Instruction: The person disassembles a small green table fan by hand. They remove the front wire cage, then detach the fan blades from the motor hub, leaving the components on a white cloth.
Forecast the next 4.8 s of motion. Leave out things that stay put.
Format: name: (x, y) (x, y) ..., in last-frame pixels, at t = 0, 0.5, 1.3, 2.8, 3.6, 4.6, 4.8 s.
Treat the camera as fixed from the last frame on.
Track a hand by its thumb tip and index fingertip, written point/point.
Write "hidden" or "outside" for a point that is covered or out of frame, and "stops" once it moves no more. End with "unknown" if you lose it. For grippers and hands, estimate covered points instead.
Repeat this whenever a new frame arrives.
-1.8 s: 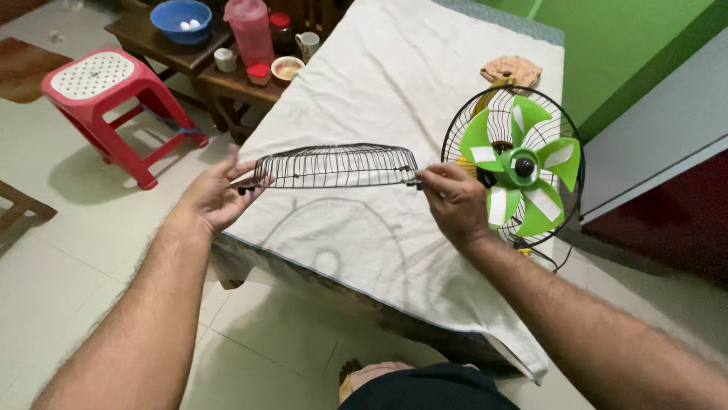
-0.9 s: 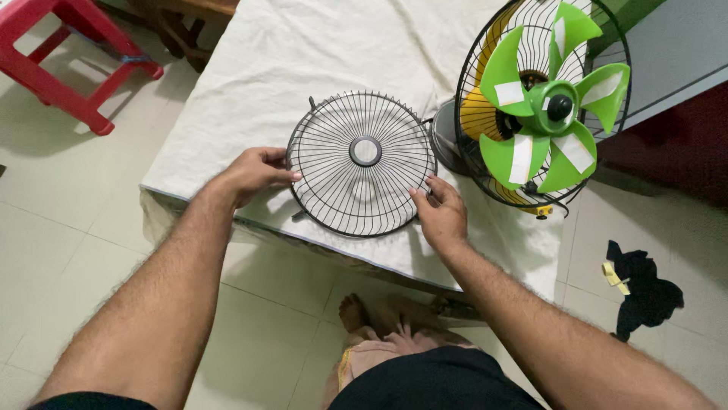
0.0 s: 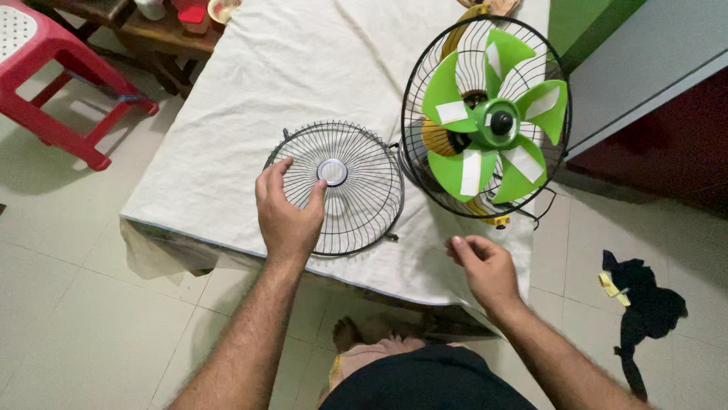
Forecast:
left hand: (320, 184)/(290, 161) (402, 159)/(392, 152) (396, 125)/(400, 110) (444, 141)/(406, 125) (440, 143)/(406, 125) (466, 168)/(494, 83) (482, 171)/(499, 92)
right hand: (457, 242)/(449, 246) (584, 156)/(578, 154) (559, 165)/(545, 158) (492, 135)/(503, 112) (491, 132)/(502, 110) (494, 135)/(508, 110) (494, 129)/(508, 112)

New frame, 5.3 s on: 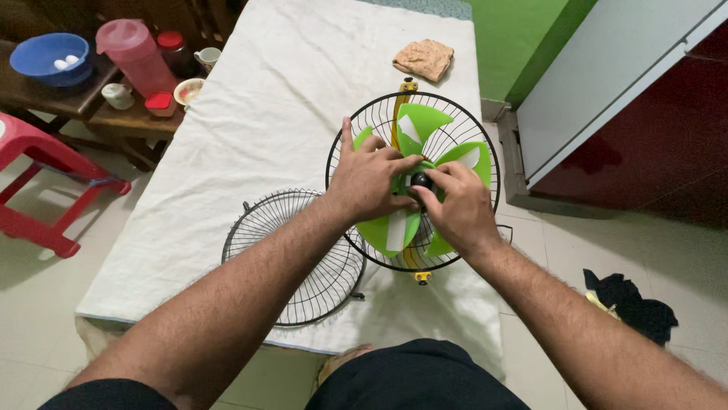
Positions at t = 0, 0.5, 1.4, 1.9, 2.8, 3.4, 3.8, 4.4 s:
left hand: (416, 210)/(415, 158) (413, 209)/(416, 160) (414, 209)/(417, 158) (412, 208)/(414, 155) (423, 202)/(427, 175) (429, 195)/(425, 174) (422, 193)/(411, 165) (378, 181)/(316, 163)
right hand: (416, 191)/(425, 172) (417, 194)/(426, 176) (418, 189)/(428, 176) (420, 193)/(429, 170) (452, 174)/(457, 163) (452, 170)/(456, 163) (455, 175)/(463, 166) (464, 184)/(460, 168)

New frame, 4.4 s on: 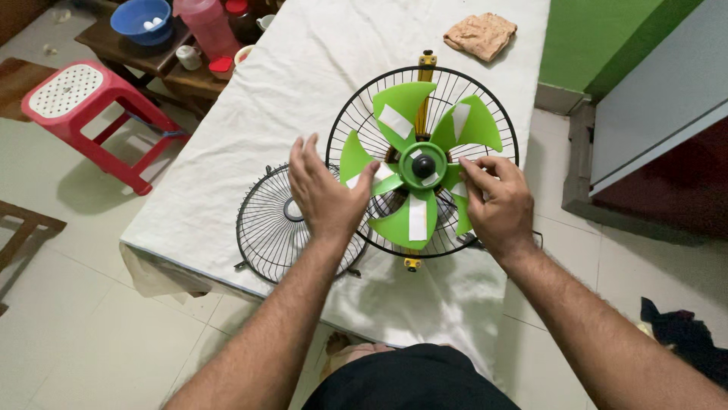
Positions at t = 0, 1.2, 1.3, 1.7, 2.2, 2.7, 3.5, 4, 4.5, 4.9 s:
left hand: (374, 163)/(314, 136) (336, 146)/(370, 157) (337, 143)/(373, 159) (335, 145)/(374, 158) (330, 144)/(372, 159) (370, 159)/(369, 162) (373, 164)/(364, 161) stops
right hand: (465, 177)/(462, 160) (434, 221)/(470, 247) (417, 240)/(454, 275) (428, 195)/(442, 195) (411, 173)/(422, 154) (419, 182)/(419, 160) (414, 180)/(439, 162) (419, 178)/(446, 167) (421, 166)/(446, 166) (418, 163)/(445, 167)

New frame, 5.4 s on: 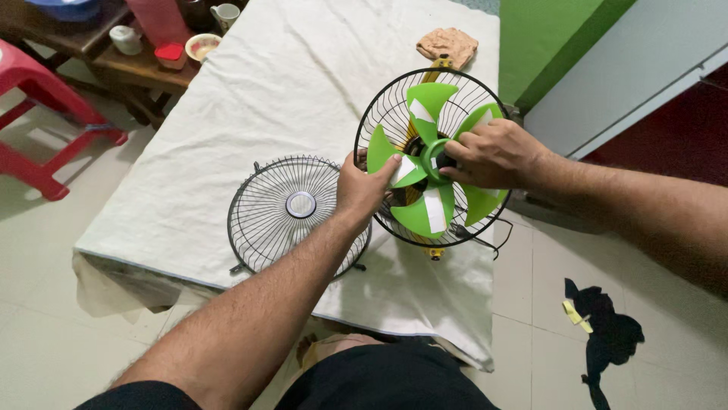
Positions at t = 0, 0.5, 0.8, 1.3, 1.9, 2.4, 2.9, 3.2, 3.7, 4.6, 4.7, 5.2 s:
right hand: (444, 175)/(470, 154) (434, 178)/(457, 153) (436, 177)/(460, 158) (438, 173)/(459, 158) (438, 167)/(460, 160) (433, 174)/(457, 166) (429, 176)/(455, 167) (432, 170)/(459, 163) (447, 173)/(463, 146) stops

